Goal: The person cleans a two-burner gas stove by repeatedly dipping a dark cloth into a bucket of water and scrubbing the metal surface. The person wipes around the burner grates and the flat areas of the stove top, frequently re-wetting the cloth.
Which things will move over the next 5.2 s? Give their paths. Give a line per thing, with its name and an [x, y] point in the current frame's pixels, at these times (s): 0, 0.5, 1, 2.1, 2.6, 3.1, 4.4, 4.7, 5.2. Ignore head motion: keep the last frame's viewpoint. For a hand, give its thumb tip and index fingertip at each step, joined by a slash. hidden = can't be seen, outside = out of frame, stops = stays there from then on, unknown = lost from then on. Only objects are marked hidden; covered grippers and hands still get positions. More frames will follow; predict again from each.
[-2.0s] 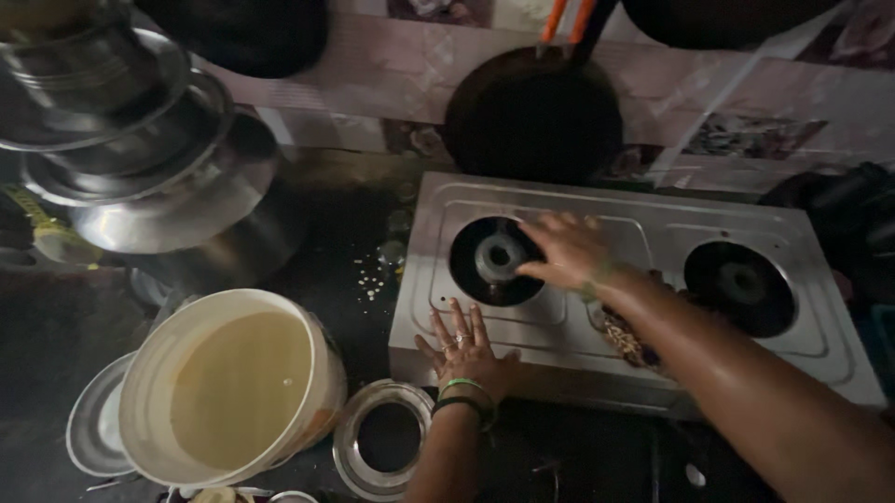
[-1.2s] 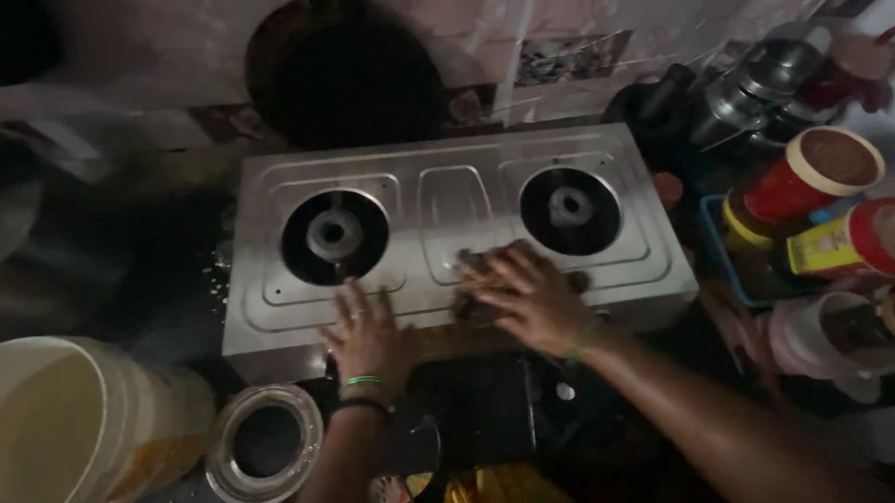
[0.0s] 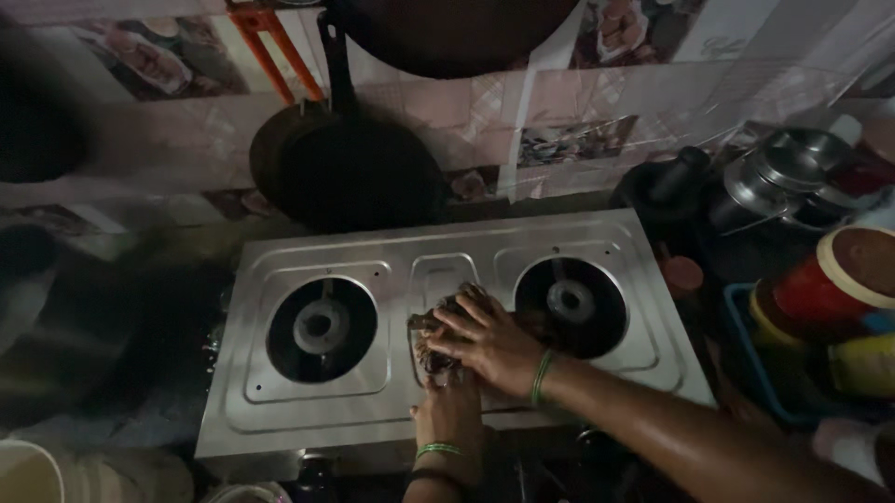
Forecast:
dark brown patterned cloth: [450, 335] [540, 235] [630, 372] [646, 231] [656, 282] [669, 314] [671, 414] [665, 429] [703, 499]
left hand: [483, 423]/[466, 372] [477, 433]/[481, 357] [484, 420]/[484, 352] [644, 389]/[627, 359] [635, 378]/[630, 354] [631, 379]/[631, 350] [556, 444]/[565, 396] [540, 437]/[561, 398] [504, 447]/[513, 415]
right hand: [470, 350]/[428, 334] [551, 256]/[520, 240] [635, 410]/[614, 376] [653, 213]/[648, 206] [671, 280]/[660, 285] [671, 302]/[658, 304] [639, 458]/[640, 427] [646, 460]/[633, 439] outside

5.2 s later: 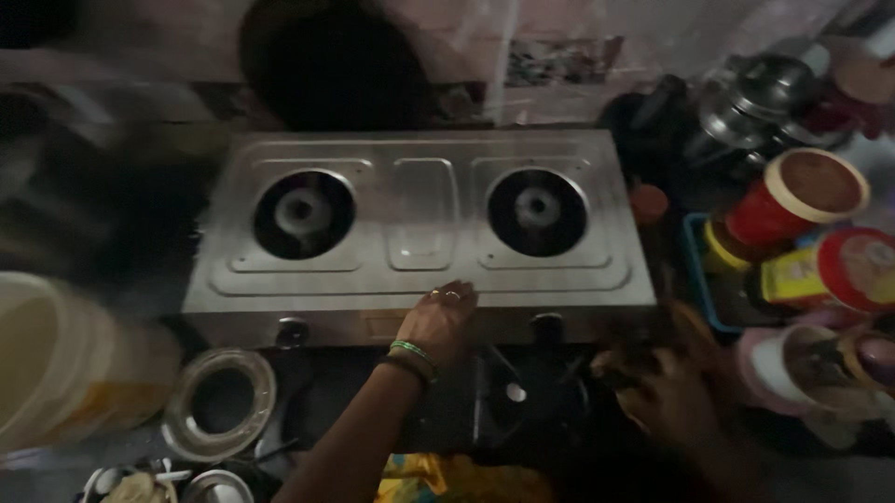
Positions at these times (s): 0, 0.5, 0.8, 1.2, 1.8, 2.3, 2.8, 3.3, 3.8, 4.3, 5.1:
dark brown patterned cloth: [629, 363] [532, 277] [385, 275] [305, 277] [324, 293] [454, 293] [391, 261] [351, 261] [227, 244] [208, 231] [201, 197]
left hand: [464, 322]/[473, 298] [249, 332]/[255, 301] [215, 345]/[226, 309] [214, 341]/[211, 304] [225, 352]/[216, 315] [231, 353]/[233, 313] [226, 326]/[233, 310] [239, 334]/[249, 302] [251, 335]/[245, 304] [263, 331]/[258, 305] [155, 211]/[160, 188]
right hand: [625, 391]/[609, 367] [519, 289]/[530, 263] [365, 304]/[374, 284] [296, 315]/[296, 298] [320, 336]/[305, 300] [453, 267]/[465, 254] [385, 292]/[394, 271] [352, 292]/[337, 259] [236, 229]/[204, 223] [204, 247]/[199, 210] [200, 206]/[199, 177]

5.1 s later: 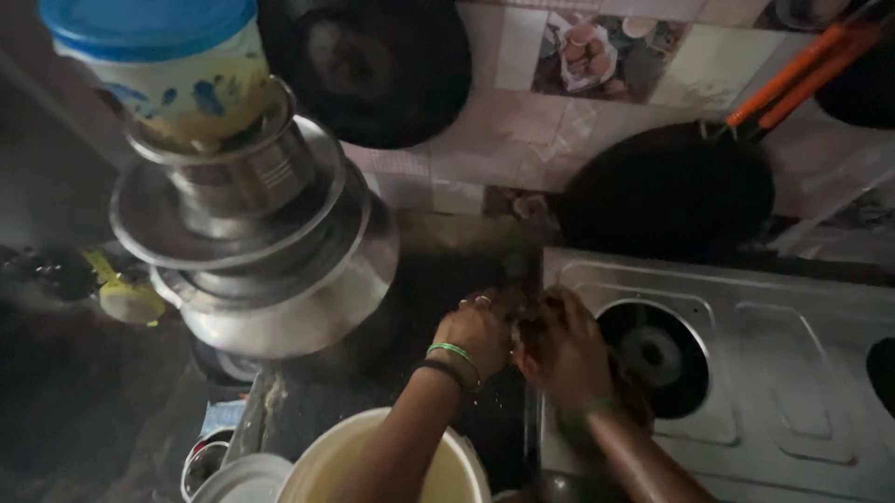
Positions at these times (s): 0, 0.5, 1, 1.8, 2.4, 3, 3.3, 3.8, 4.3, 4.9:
dark brown patterned cloth: [543, 324] [544, 283] [543, 280] [536, 295] [552, 252] [570, 340] [556, 393] [537, 435] [670, 438] outside
left hand: [507, 337]/[498, 306] [520, 362]/[528, 279] [520, 324]/[515, 266] [615, 473]/[579, 445] [616, 472]/[585, 446] [615, 486]/[591, 442] [615, 496]/[603, 470] outside outside outside
right hand: [539, 333]/[544, 301] [561, 281]/[563, 258] [554, 281]/[554, 257] [525, 320]/[528, 275] [521, 294]/[533, 281] [526, 391]/[528, 365] [529, 464]/[525, 440] [546, 492]/[528, 445] [690, 490]/[671, 440] outside/[829, 499]

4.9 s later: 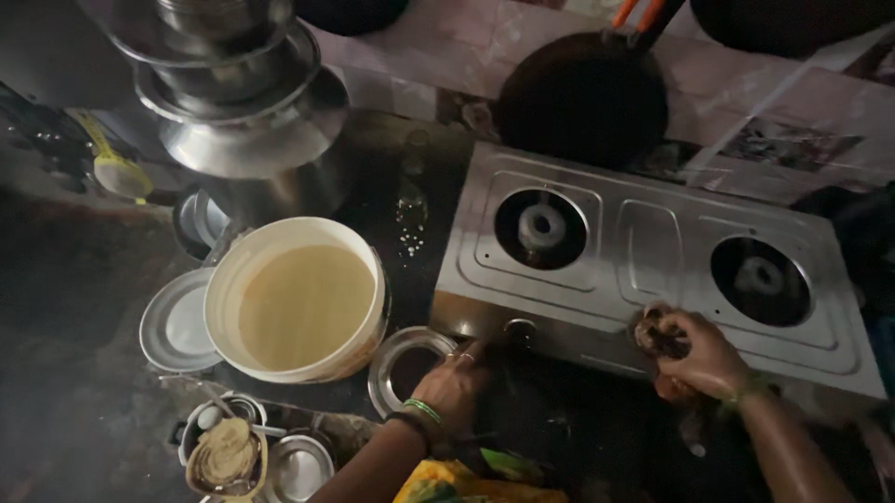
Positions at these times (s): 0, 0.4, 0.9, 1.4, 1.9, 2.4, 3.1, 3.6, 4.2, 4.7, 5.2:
dark brown patterned cloth: [666, 349] [571, 308] [335, 268] [351, 291] [360, 296] [353, 295] [269, 233] [333, 285] [284, 237] [291, 245] [294, 277]
left hand: [471, 393]/[485, 372] [471, 325]/[474, 292] [315, 281]/[308, 240] [331, 302]/[342, 287] [341, 301]/[347, 290] [329, 307]/[339, 292] [232, 196]/[235, 167] [319, 293]/[323, 266] [286, 278]/[306, 246] [291, 254]/[287, 236] [264, 234]/[284, 242]
right hand: [658, 361]/[659, 325] [648, 310]/[633, 327] [431, 330]/[426, 315] [456, 458]/[461, 457] [465, 451]/[488, 449] [539, 431]/[568, 420] [288, 267]/[296, 195] [351, 286]/[333, 259] [286, 199]/[286, 174] [263, 206]/[236, 181] [330, 262]/[333, 265]

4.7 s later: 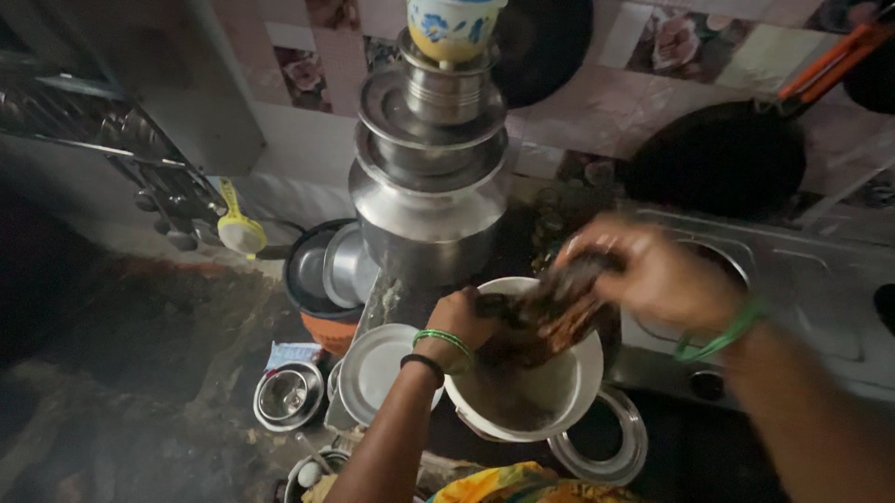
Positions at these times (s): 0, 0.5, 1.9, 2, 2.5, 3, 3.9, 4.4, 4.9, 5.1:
dark brown patterned cloth: [543, 314] [515, 343] [528, 326] [522, 332] [517, 333] [610, 212] [557, 277] [535, 340] [510, 364] [504, 359]
left hand: [499, 320]/[482, 302] [494, 303]/[495, 309] [507, 353]/[504, 335] [507, 351]/[502, 332] [519, 358]/[522, 318] [516, 367]/[509, 340] [557, 339]/[556, 319] [538, 329]/[524, 304] [514, 356]/[504, 334] [490, 354]/[494, 346]
right hand: [587, 284]/[556, 263] [554, 327]/[545, 330] [548, 315]/[537, 269] [534, 328]/[524, 289] [539, 337]/[521, 328] [681, 170]/[666, 108] [602, 269]/[587, 245] [579, 329]/[576, 296] [506, 358]/[496, 339] [515, 347]/[502, 340]

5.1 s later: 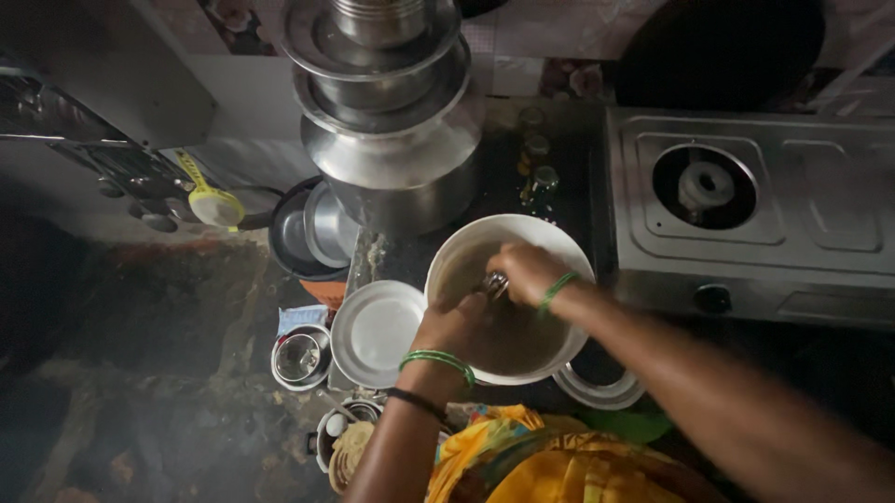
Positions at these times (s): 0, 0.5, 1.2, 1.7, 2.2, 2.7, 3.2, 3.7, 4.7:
dark brown patterned cloth: [496, 291] [515, 313] [521, 250] [528, 273] [516, 268] [529, 279] [526, 287] [512, 274] [544, 291]
left hand: [479, 288]/[486, 279] [484, 251]/[504, 254] [490, 248]/[520, 233] [495, 249]/[523, 251] [542, 297]/[530, 286] [512, 273]/[546, 265] [544, 282]/[543, 287] [555, 292]/[498, 273] [551, 286]/[571, 288]
right hand: [508, 278]/[494, 272] [530, 321]/[489, 305] [540, 197]/[512, 212] [539, 210]/[504, 225] [496, 231]/[499, 235] [562, 205]/[512, 217] [498, 243]/[490, 234] [487, 252]/[489, 252] [544, 244]/[522, 219]

